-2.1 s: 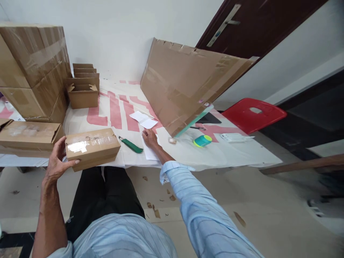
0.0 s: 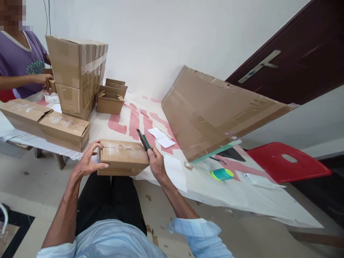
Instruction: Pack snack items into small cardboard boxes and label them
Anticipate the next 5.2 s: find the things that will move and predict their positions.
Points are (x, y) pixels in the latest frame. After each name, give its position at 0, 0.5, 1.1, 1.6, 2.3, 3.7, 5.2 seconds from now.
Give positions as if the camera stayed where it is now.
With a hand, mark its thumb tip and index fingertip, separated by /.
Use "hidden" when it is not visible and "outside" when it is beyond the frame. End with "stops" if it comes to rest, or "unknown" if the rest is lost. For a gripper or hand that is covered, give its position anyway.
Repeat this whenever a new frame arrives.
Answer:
green utility knife: (145, 141) (143, 147) (153, 152) (127, 150) (118, 147) (158, 153) hidden
left hand: (107, 164)/(101, 151) (105, 161)/(100, 151) (104, 163)/(101, 151) (104, 164)/(100, 151) (105, 165)/(102, 152) (107, 163)/(102, 136) (109, 165)/(102, 136)
right hand: (149, 149)/(146, 151) (147, 155)/(143, 152) (155, 154)/(153, 154) (131, 151)/(130, 153) (122, 147)/(123, 148) (159, 154)/(157, 155) (141, 156)/(141, 157)

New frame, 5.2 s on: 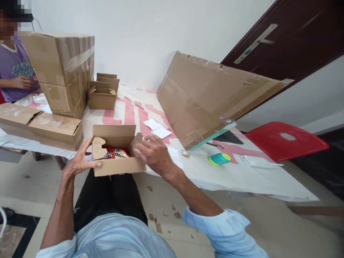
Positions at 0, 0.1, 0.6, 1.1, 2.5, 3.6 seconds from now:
red snack packet: (116, 153) (116, 153) (113, 154) (121, 131) (116, 117) (124, 107)
left hand: (102, 163)/(94, 135) (102, 163)/(94, 135) (102, 163)/(94, 135) (104, 153)/(96, 130) (109, 114)/(103, 119) (114, 106)/(108, 107)
right hand: (134, 150)/(134, 151) (137, 149)/(140, 151) (123, 157)/(123, 157) (139, 129)/(141, 135) (123, 113)/(125, 117) (140, 112)/(133, 112)

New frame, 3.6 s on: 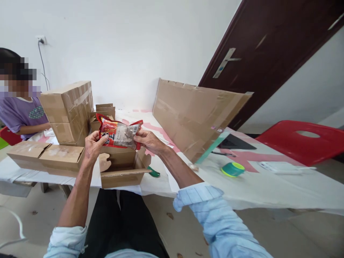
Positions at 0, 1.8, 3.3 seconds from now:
red snack packet: (119, 134) (120, 139) (104, 135)
left hand: (111, 135)/(107, 135) (114, 186)/(113, 173) (113, 188)/(104, 167)
right hand: (133, 137)/(129, 136) (127, 142)/(130, 144) (140, 166)/(143, 151)

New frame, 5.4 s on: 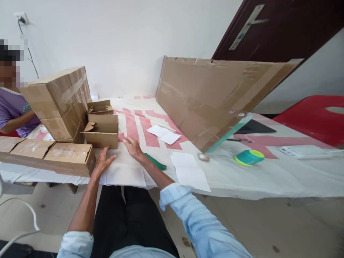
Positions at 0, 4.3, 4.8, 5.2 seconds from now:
right hand: (124, 142)/(123, 141) (147, 154)/(143, 151) stops

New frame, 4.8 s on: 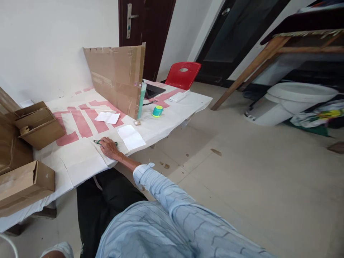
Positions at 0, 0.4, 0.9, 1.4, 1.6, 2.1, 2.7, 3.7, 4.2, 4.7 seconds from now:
small taped cardboard box: (26, 186) (26, 186) (26, 186) (16, 195) (26, 191) (74, 168) (79, 165) (85, 164) (73, 174) (76, 173)
small white label: hidden hidden hidden hidden hidden hidden hidden (69, 170) (59, 179) (57, 176)
right hand: (102, 146)/(98, 145) (102, 147)/(99, 145) (104, 152)/(100, 151) (103, 151)/(99, 149) (103, 151)/(99, 149) (104, 152)/(101, 150) (105, 153)/(102, 151) (105, 149)/(102, 149) (55, 172)/(53, 175) (59, 175)/(61, 175)

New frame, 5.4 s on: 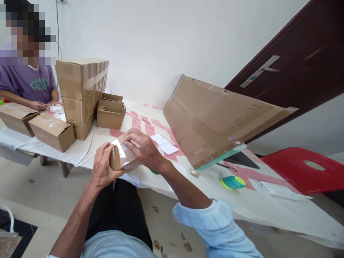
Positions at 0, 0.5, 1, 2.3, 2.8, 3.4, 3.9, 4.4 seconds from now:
small taped cardboard box: (123, 154) (126, 152) (116, 148) (108, 147) stops
small white label: (124, 145) (162, 136) (196, 162) (177, 147) (176, 156) stops
left hand: (124, 169)/(116, 144) (118, 164)/(114, 145) (106, 157)/(96, 136) (102, 157)/(95, 145) (103, 155)/(99, 146) (103, 155)/(99, 148) (104, 155)/(99, 147) (103, 158)/(96, 146)
right hand: (124, 140)/(124, 147) (161, 139)/(161, 141) (191, 161)/(190, 163) (175, 148)/(177, 149) (176, 151)/(179, 155) (171, 146)/(174, 149) (178, 147)/(178, 149) (176, 159)/(175, 160)

